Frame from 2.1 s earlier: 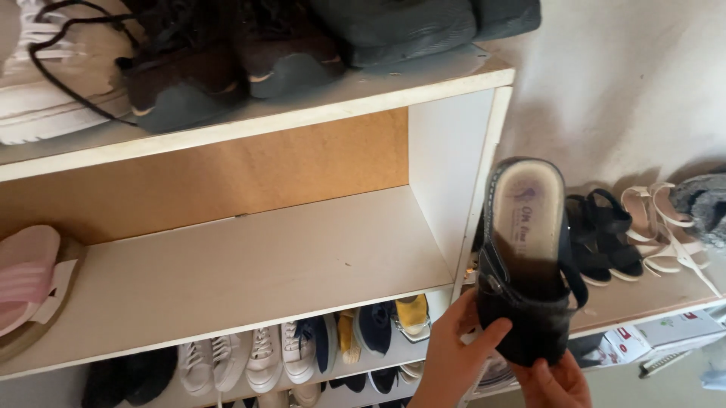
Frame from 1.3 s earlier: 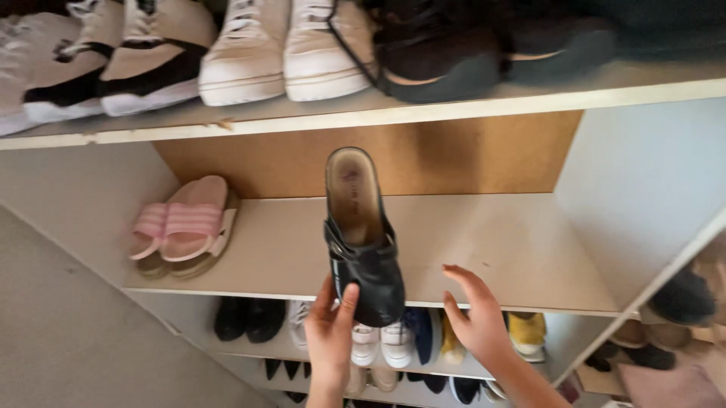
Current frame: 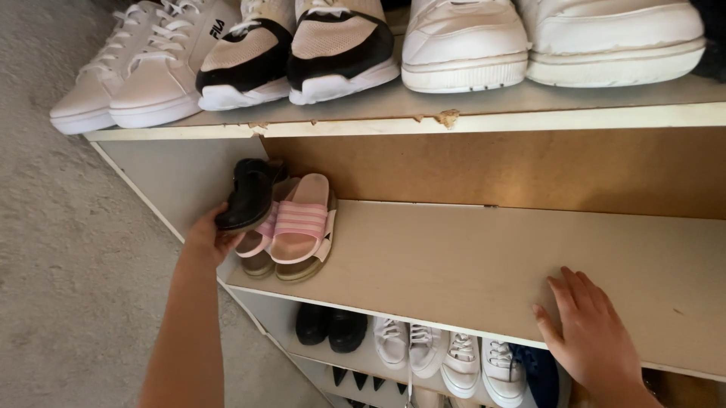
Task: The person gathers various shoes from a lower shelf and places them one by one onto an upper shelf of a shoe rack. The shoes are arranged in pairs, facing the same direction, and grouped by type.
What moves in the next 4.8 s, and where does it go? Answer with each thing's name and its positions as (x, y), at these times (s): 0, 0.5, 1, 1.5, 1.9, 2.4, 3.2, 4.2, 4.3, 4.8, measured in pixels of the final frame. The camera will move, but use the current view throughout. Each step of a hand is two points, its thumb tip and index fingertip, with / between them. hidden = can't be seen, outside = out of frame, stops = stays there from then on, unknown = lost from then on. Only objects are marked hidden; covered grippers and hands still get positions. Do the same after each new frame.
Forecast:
left hand: (225, 204)/(232, 210) (235, 203)/(209, 222) (227, 222)/(219, 218) (230, 229)/(208, 218) (371, 260)/(349, 233) outside outside outside outside outside
right hand: (537, 313)/(552, 279) (536, 313)/(551, 282) (537, 313)/(550, 281) (538, 312)/(548, 282) (574, 312)/(573, 278) outside outside outside outside outside

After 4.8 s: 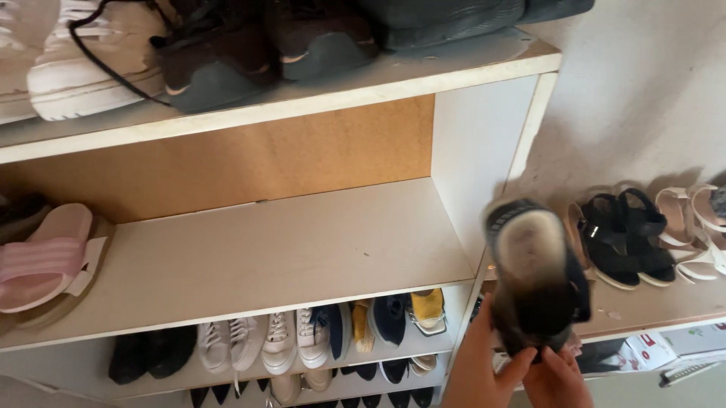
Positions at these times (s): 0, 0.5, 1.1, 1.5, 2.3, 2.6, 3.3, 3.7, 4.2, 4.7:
black leather clog: (20, 215) (20, 215) (20, 215) (20, 215) (20, 215) outside outside outside outside outside
black leather clog: (535, 281) (362, 260) (175, 261) (36, 238) (20, 239) stops
left hand: (531, 352)/(487, 296) (384, 314)/(353, 284) (163, 309)/(148, 295) (10, 273)/(5, 263) outside outside outside outside (1, 301)/outside (110, 290)/(63, 260)
right hand: (544, 350)/(541, 318) (422, 321)/(414, 291) (292, 273)/(286, 256) (286, 278)/(286, 255) (290, 278)/(291, 255) (290, 278)/(291, 255) (290, 279)/(289, 257) (291, 279)/(291, 257) (290, 279)/(289, 257) (302, 277)/(300, 251)

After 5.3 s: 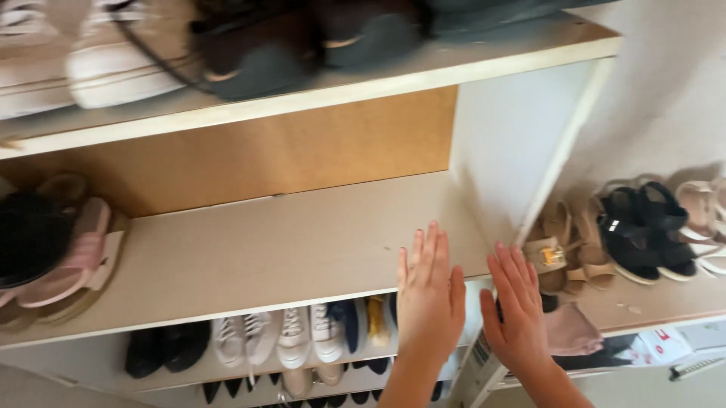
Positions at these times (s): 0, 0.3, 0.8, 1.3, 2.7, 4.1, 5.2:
cream slide sandal with gold buckle: hidden (537, 262) (510, 263) (509, 262) (466, 337) (143, 260) (136, 247)
left hand: (455, 271)/(443, 234) (517, 274)/(502, 238) (521, 280)/(504, 247) (518, 282)/(498, 249) (464, 385)/(457, 305) (125, 286)/(125, 240) (162, 266)/(143, 235)
right hand: (487, 293)/(490, 259) (563, 284)/(573, 254) (515, 274)/(508, 240) (515, 275)/(501, 247) (489, 379)/(457, 304) (323, 275)/(331, 251) (323, 274)/(327, 251)

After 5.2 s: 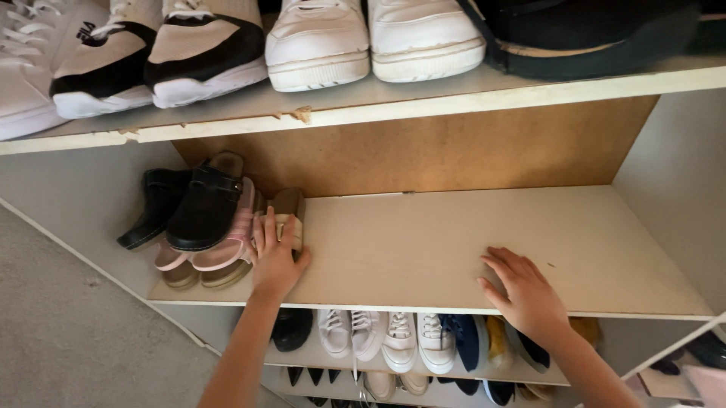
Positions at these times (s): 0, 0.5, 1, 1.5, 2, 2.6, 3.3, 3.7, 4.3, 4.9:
cream slide sandal with gold buckle: outside outside outside outside outside outside outside (561, 296) (350, 247) (324, 232)
left hand: (308, 250)/(294, 218) (507, 288)/(484, 247) outside/(695, 273) (690, 311)/(654, 278) (696, 312)/(660, 279) (705, 318)/(674, 289) outside (544, 298)/(536, 295) (332, 239)/(343, 237) (307, 220)/(313, 228)
right hand: (482, 283)/(482, 259) (553, 291)/(566, 249) outside outside (698, 324)/outside outside (725, 396)/outside (551, 359)/(581, 295) (500, 283)/(503, 254) (498, 283)/(505, 253)

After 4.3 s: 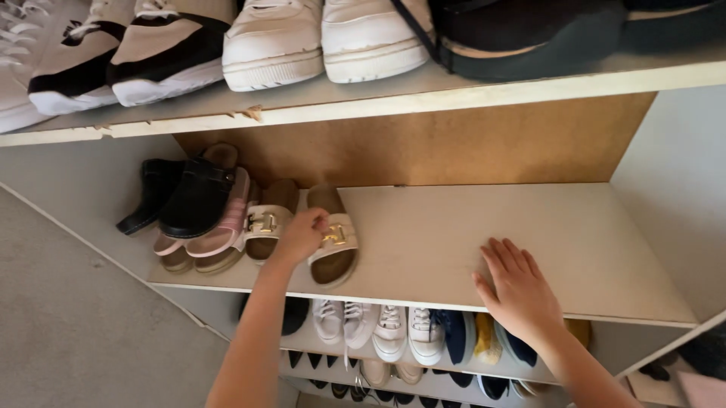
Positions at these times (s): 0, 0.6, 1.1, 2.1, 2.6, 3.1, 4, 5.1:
cream slide sandal with gold buckle: (331, 237) (310, 222) (315, 222) (307, 226) stops
black patent loafer: (692, 335) (692, 335) (692, 335) (692, 335) (692, 335) (680, 317) outside (708, 347)
left hand: (317, 228)/(328, 227) (296, 209)/(301, 217) (321, 211)/(322, 194) (622, 298)/(602, 269) (626, 294)/(602, 266) (625, 295)/(600, 266) (626, 293)/(604, 264) (605, 328)/(594, 301)
right hand: (477, 278)/(483, 249) (475, 277)/(486, 248) (477, 277)/(488, 250) outside (646, 340)/(674, 324) (622, 335)/(666, 304) (723, 318)/outside outside

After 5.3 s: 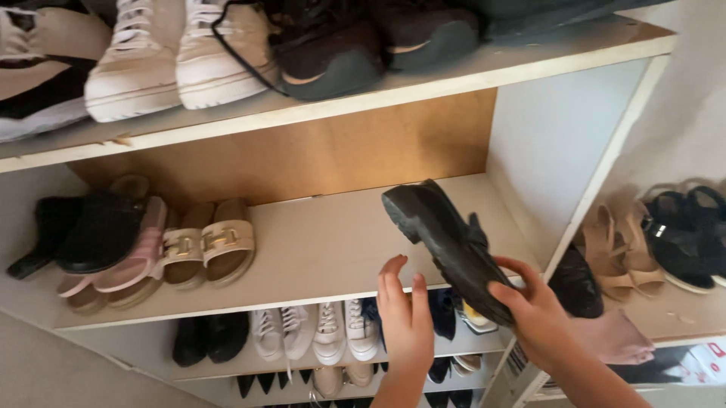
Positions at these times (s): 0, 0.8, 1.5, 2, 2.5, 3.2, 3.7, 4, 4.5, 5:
black patent loafer: (451, 249) (299, 237) (276, 233) stops
black patent loafer: (575, 283) (575, 283) (575, 283) (575, 283) (575, 283) (575, 283) (575, 283) (566, 263) (560, 261) (590, 249)
left hand: (415, 279)/(408, 260) (285, 274)/(287, 262) (275, 272)/(251, 256) (269, 277)/(248, 260) (288, 278)/(268, 256) (511, 278)/(498, 244) (541, 263)/(518, 239) stops
right hand: (492, 286)/(493, 263) (296, 284)/(320, 242) (283, 293)/(291, 242) (278, 287)/(287, 240) (311, 274)/(312, 243) (552, 300)/(574, 265) (605, 305)/(627, 277) (565, 298)/(601, 278) (555, 306)/(594, 278) (596, 269)/(629, 267)

